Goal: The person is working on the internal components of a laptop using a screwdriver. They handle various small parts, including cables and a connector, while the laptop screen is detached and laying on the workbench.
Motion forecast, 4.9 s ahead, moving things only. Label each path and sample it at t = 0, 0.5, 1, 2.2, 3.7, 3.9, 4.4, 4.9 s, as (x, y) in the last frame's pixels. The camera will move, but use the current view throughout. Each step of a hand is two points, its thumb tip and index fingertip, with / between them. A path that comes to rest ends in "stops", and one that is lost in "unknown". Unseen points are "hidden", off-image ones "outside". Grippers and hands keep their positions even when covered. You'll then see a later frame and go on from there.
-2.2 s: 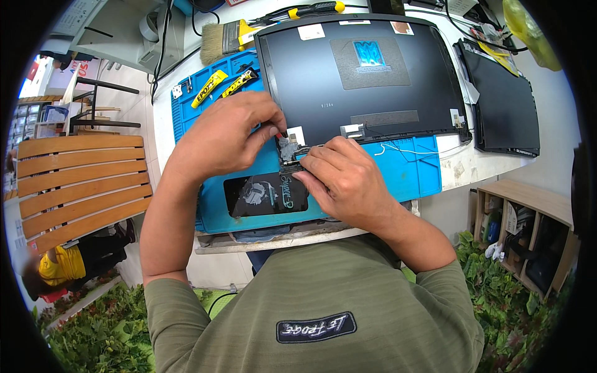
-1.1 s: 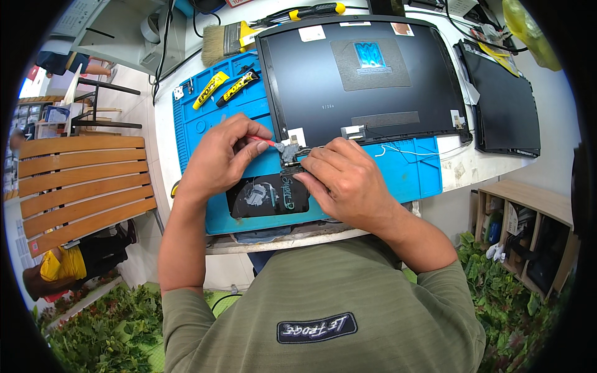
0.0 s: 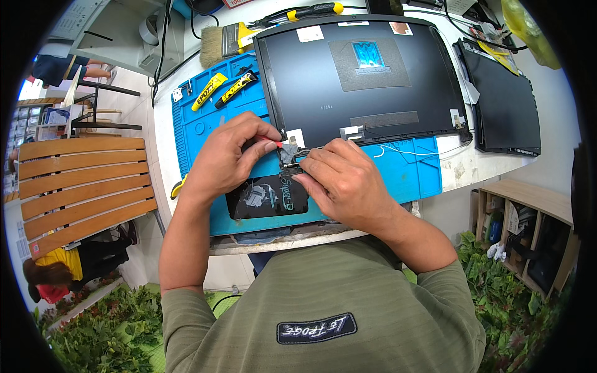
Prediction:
small red-handled screwdriver: (273, 143) (279, 144) (281, 146) (285, 147) (261, 142) (260, 145) (281, 150) hidden
left hand: (272, 147)/(271, 140) (275, 146)/(277, 138) (275, 147)/(278, 139) (281, 147)/(277, 140) (276, 139)/(271, 138) (261, 145)/(263, 142) (277, 157)/(278, 148) (278, 158)/(282, 149)

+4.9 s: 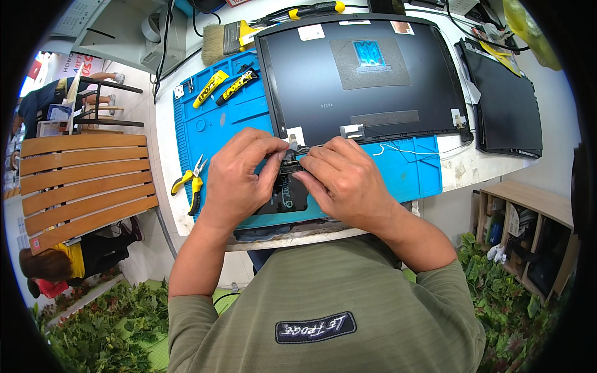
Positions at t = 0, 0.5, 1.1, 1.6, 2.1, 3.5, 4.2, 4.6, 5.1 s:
left hand: (278, 155)/(282, 146) (277, 157)/(281, 147) (277, 155)/(280, 147) (269, 155)/(273, 147) (267, 162)/(271, 153) (272, 143)/(260, 140) (273, 150)/(259, 143) (273, 154)/(261, 148) (273, 154)/(261, 150)

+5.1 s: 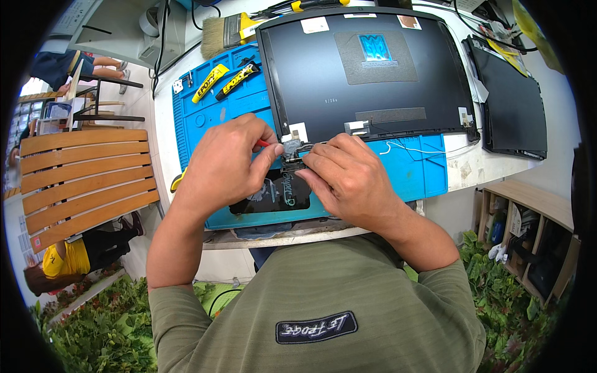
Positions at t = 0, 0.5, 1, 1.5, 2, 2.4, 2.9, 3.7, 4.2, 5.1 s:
small red-handled screwdriver: (265, 144) (260, 145) (260, 143) (265, 144) hidden hidden hidden (273, 143) (277, 148) (283, 146)
left hand: (275, 150)/(262, 146) (273, 149)/(261, 146) (271, 150)/(269, 143) (262, 150)/(272, 144) (266, 154)/(274, 147) (266, 152)/(274, 148) (263, 153)/(272, 148) (269, 148)/(271, 139) (272, 153)/(274, 142) (277, 148)/(278, 141)

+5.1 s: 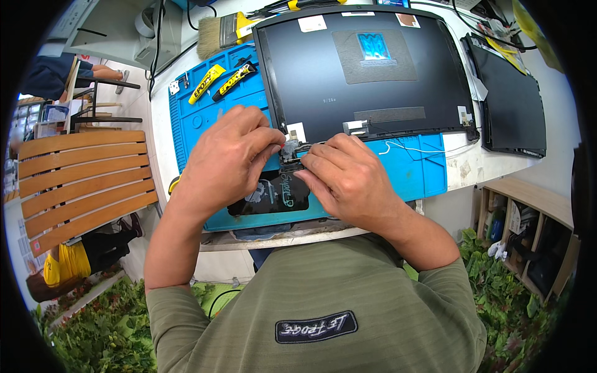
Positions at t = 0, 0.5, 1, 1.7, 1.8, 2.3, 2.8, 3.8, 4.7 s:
small red-handled screwdriver: (281, 146) hidden hidden hidden hidden (261, 139) (223, 114) (238, 188) (247, 190)
left hand: (275, 149)/(276, 142) (272, 151)/(269, 144) (276, 154)/(272, 151) (273, 149)/(258, 149) (274, 149)/(259, 148) (280, 145)/(263, 143) (202, 109)/(220, 117) (232, 194)/(232, 183) (234, 204)/(241, 194)
right hand: (304, 176)/(306, 163) (303, 176)/(305, 163) (305, 177)/(306, 164) (300, 177)/(309, 169) (298, 176)/(311, 173) (299, 177)/(311, 172) (300, 180)/(308, 164) (306, 217)/(303, 204) (303, 209)/(299, 200)

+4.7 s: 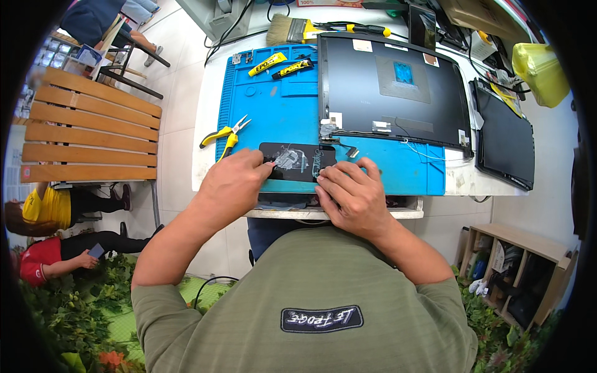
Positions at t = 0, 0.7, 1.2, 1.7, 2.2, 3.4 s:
small red-handled screwdriver: (274, 164) (279, 172) (251, 156) (316, 129) (319, 130) (313, 126)
left hand: (258, 174)/(268, 166) (265, 188)/(270, 180) (239, 160)/(246, 154) (306, 131)/(315, 123) (307, 131)/(318, 125) (304, 130)/(309, 121)
right hand: (321, 190)/(321, 180) (321, 189)/(322, 179) (319, 191)/(321, 183) (334, 160)/(339, 150) stops

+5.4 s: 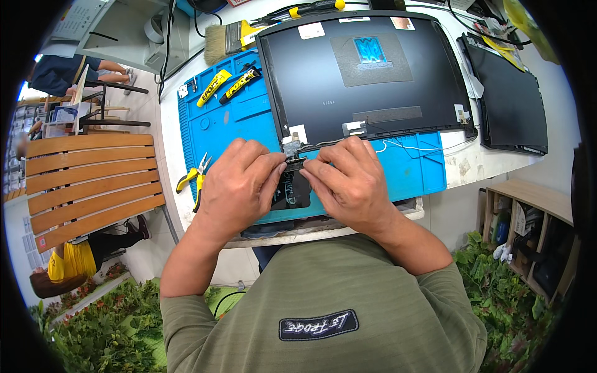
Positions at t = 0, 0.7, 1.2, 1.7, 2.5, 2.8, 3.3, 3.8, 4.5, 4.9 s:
small red-handled screwdriver: hidden hidden hidden hidden (278, 147) (272, 142) (285, 147) (286, 143) (286, 138) (278, 144)
left hand: (278, 167)/(282, 158) (277, 161)/(276, 156) (278, 161)/(275, 158) (277, 159)/(275, 157) (271, 152)/(268, 148) (266, 146)/(270, 136) (274, 152)/(281, 145) (270, 148)/(276, 139) (277, 142)/(280, 136) (270, 144)/(273, 139)

